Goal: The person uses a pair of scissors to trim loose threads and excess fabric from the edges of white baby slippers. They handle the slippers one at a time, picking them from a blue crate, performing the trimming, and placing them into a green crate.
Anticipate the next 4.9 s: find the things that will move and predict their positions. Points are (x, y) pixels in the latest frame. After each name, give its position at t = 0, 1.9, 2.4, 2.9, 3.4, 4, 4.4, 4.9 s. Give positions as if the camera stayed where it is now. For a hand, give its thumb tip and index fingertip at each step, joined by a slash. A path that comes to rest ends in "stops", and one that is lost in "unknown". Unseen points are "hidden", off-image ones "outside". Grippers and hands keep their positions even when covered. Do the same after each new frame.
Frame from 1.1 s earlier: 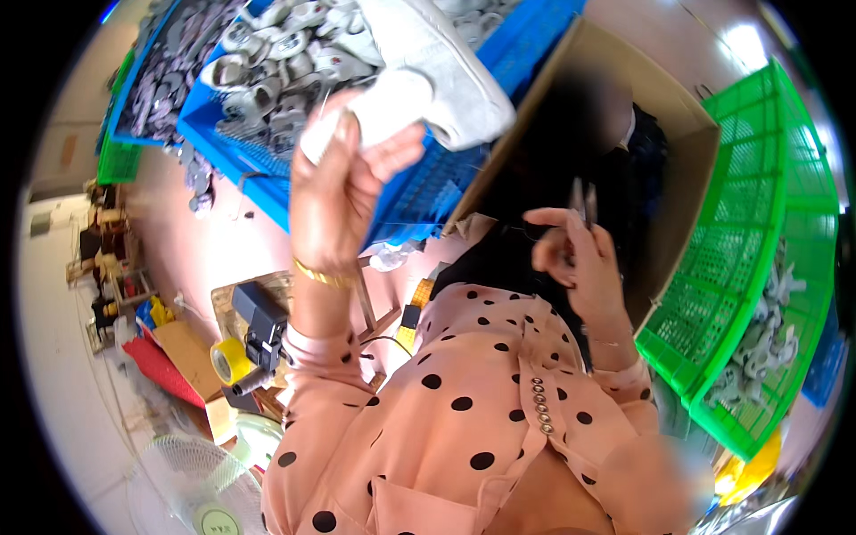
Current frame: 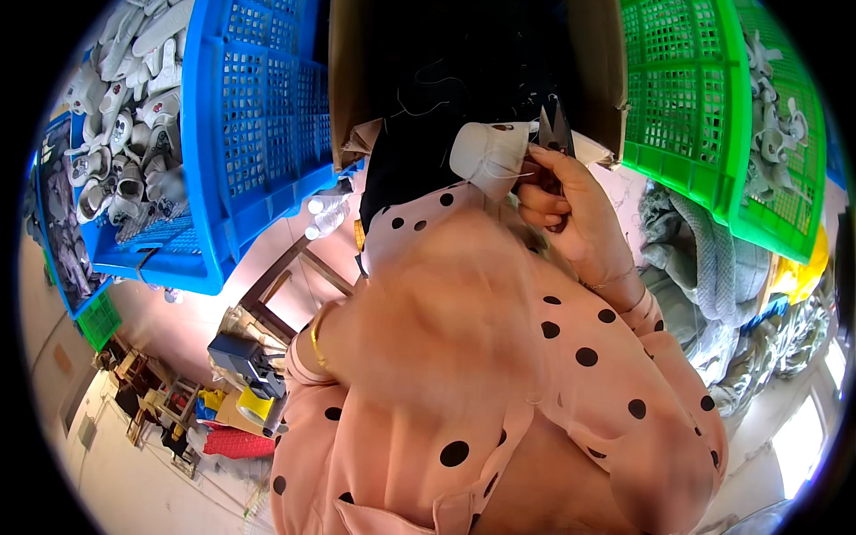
white baby slipper: (488, 155) (514, 234) (496, 188) (490, 184) (505, 175) (506, 178) stops
small metal thread scissors: (555, 136) (553, 178) (536, 175) (518, 145) (541, 138) (544, 136) (553, 141) (555, 143)
left hand: (503, 360)/(533, 339) (497, 219)/(507, 202) (490, 129)/(485, 127) (493, 124)/(483, 128) (449, 97)/(461, 89) (493, 155)/(496, 135) (461, 136)/(464, 128) (498, 160)/(500, 139)
right hand: (540, 149)/(535, 170) (549, 204)/(562, 225) (530, 185)/(549, 178) (510, 163)/(553, 163) (514, 168)/(523, 131) (515, 160)/(534, 139) (526, 155)/(544, 134) (526, 153)/(540, 141)

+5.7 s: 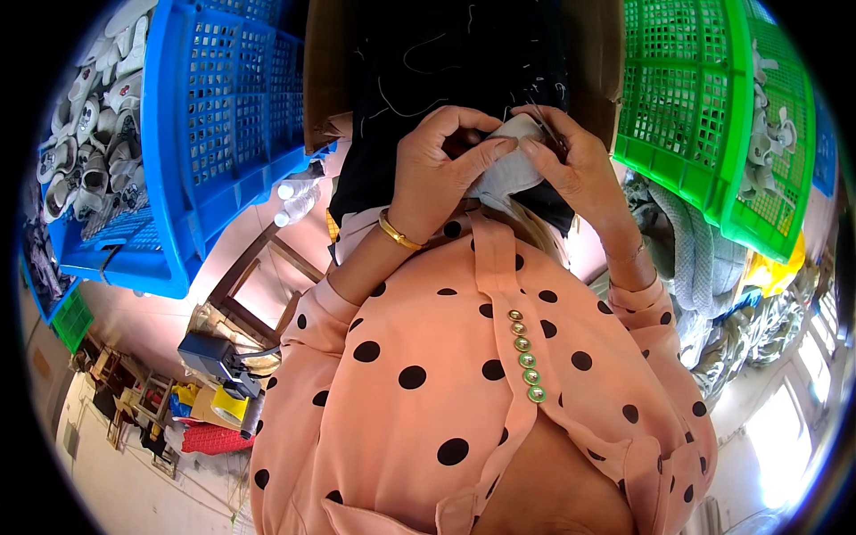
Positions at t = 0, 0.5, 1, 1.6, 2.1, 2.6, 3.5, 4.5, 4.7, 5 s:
white baby slipper: (508, 166) (506, 164) (496, 166) (501, 166) (504, 165) (507, 164) (492, 161) (518, 185) (514, 188) (514, 192)
small metal thread scissors: (548, 131) (552, 131) (549, 132) (553, 133) (553, 134) (551, 136) (534, 137) (558, 146) (555, 159) (545, 154)
left hand: (496, 144)/(492, 125) (473, 120)/(483, 126) (466, 134)/(469, 108) (482, 151)/(483, 144) (489, 154)/(483, 143) (488, 142)/(481, 141) (462, 130)/(467, 137) (514, 137)/(500, 167) (513, 133)/(501, 164) (521, 139)/(503, 170)
right hand: (524, 145)/(521, 118) (526, 140)/(526, 107) (521, 143)/(527, 121) (523, 145)/(523, 122) (523, 144)/(524, 121) (520, 144)/(524, 121) (514, 145)/(522, 120) (546, 159)/(560, 147) (552, 169)/(575, 165) (540, 169)/(575, 161)

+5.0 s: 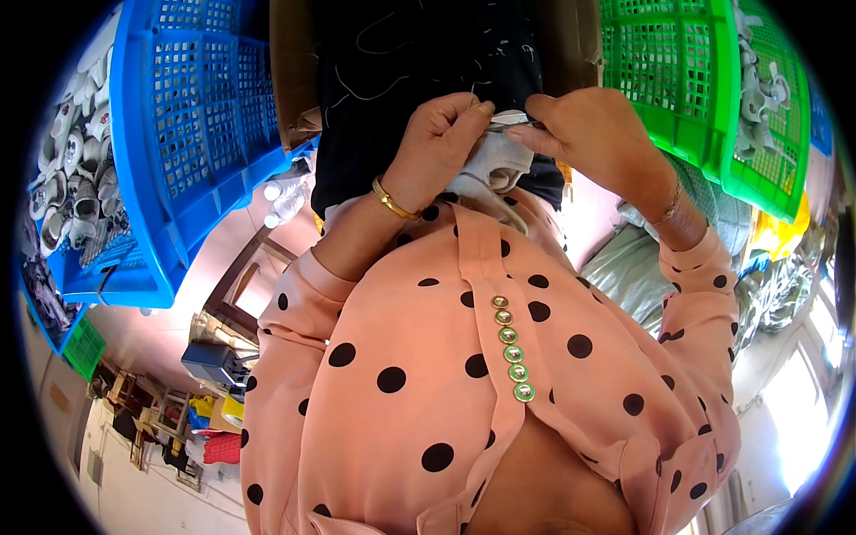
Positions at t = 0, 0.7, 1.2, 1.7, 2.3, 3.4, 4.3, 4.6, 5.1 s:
white baby slipper: (490, 163) (488, 161) (486, 164) (467, 162) (478, 148) (439, 215) (442, 218) (444, 218) (452, 211)
small metal thread scissors: (519, 120) (517, 117) (510, 128) (504, 121) (532, 58) (499, 155) (486, 158) (498, 144) (509, 141)
left hand: (490, 108)/(475, 142) (456, 162)/(467, 143) (456, 139)/(455, 134) (400, 128)/(388, 91) (455, 148)/(457, 124) (440, 168)/(448, 161) (445, 170)/(451, 165) (443, 174)/(450, 165) (451, 164)/(440, 140)
right hand: (515, 136)/(554, 124) (511, 131)/(547, 125) (507, 140)/(542, 123) (503, 134)/(536, 117) (521, 72)/(524, 73) (491, 176)/(538, 158) (475, 172)/(526, 167) (483, 153)/(515, 152) (477, 167)/(480, 153)

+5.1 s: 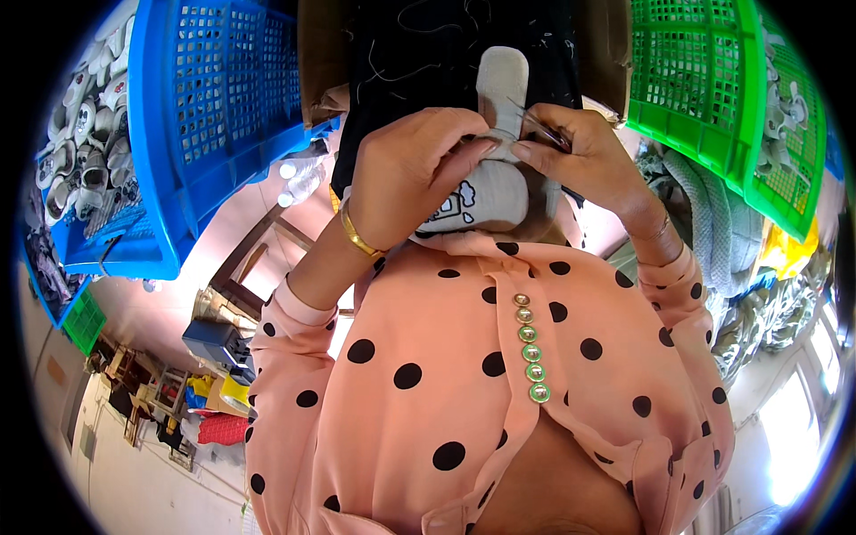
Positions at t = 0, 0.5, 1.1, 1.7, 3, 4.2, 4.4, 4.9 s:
white baby slipper: (484, 195) (466, 203) (463, 209) (462, 211) (463, 212) stops
small metal thread scissors: (546, 130) (539, 134) (529, 147) (528, 147) (525, 146) (514, 144) (512, 144) (522, 128)
left hand: (488, 147)/(479, 121) (485, 133)/(480, 136) (467, 129)/(469, 137) (464, 128)/(467, 137) (463, 131)/(470, 139) stops
right hand: (513, 153)/(515, 140) (512, 160)/(534, 127) (508, 166)/(557, 157) (509, 167)/(553, 155) (499, 162)/(535, 144) (515, 163)/(557, 143) (513, 163)/(560, 146) (519, 152)/(547, 146)

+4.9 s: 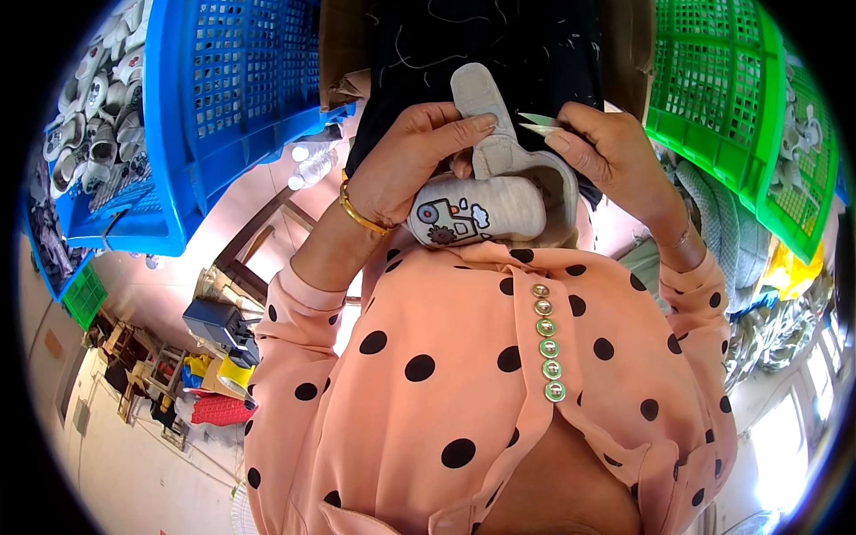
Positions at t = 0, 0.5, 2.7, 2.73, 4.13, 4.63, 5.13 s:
white baby slipper: (487, 203) (497, 194) (492, 136) (493, 136) (524, 139) (649, 96) (712, 58)
small metal thread scissors: (546, 126) (549, 66) (538, 39) (538, 41) (570, 38) hidden hidden
left hand: (490, 120)/(497, 131) (522, 140)/(521, 128) (455, 74)/(442, 56) (467, 80)/(451, 55) (512, 108)/(521, 89) outside unknown
right hand: (542, 149)/(569, 145) (522, 89)/(527, 95) (520, 47)/(540, 45) (516, 49)/(535, 50) (539, 47)/(531, 80) (741, 14)/(682, 39) unknown

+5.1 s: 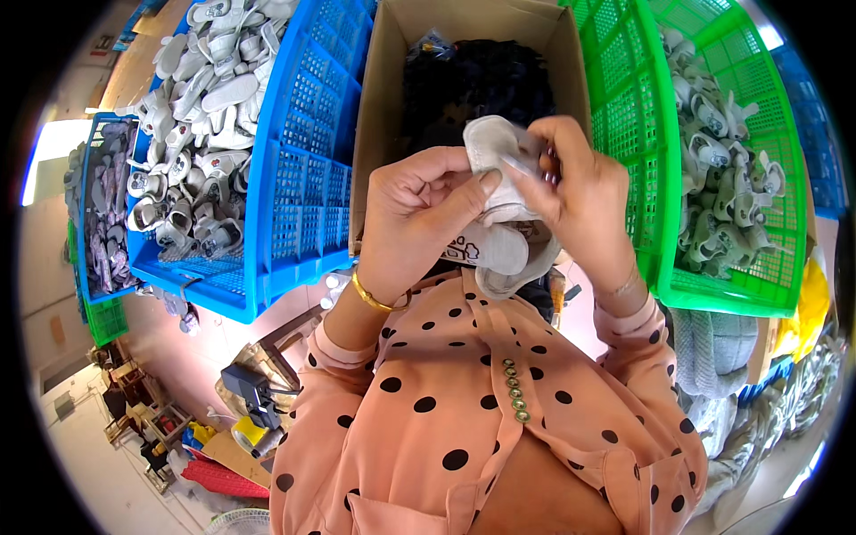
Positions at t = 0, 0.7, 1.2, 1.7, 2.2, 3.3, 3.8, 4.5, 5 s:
white baby slipper: (498, 230) (468, 194) (444, 196) (422, 199) (422, 204) (417, 165) (445, 173) (438, 223) (437, 213)
small metal thread scissors: (546, 163) (529, 121) (497, 115) (508, 96) (508, 87) (473, 90) (492, 95) (479, 116) (476, 124)
left hand: (488, 180)/(492, 162) (459, 128)/(467, 109) (430, 129)/(441, 114) (416, 146)/(427, 132) (418, 158)/(426, 146) (422, 144)/(413, 112) (453, 153)/(438, 141) (455, 175)/(448, 154) (434, 160)/(439, 154)
right hand: (518, 153)/(550, 126) (513, 144)/(565, 133) (488, 135)/(536, 122) (463, 129)/(505, 100) (506, 96)/(519, 79) (431, 102)/(436, 111) (465, 117)/(463, 104) (448, 130)/(446, 123) (440, 135)/(444, 115)

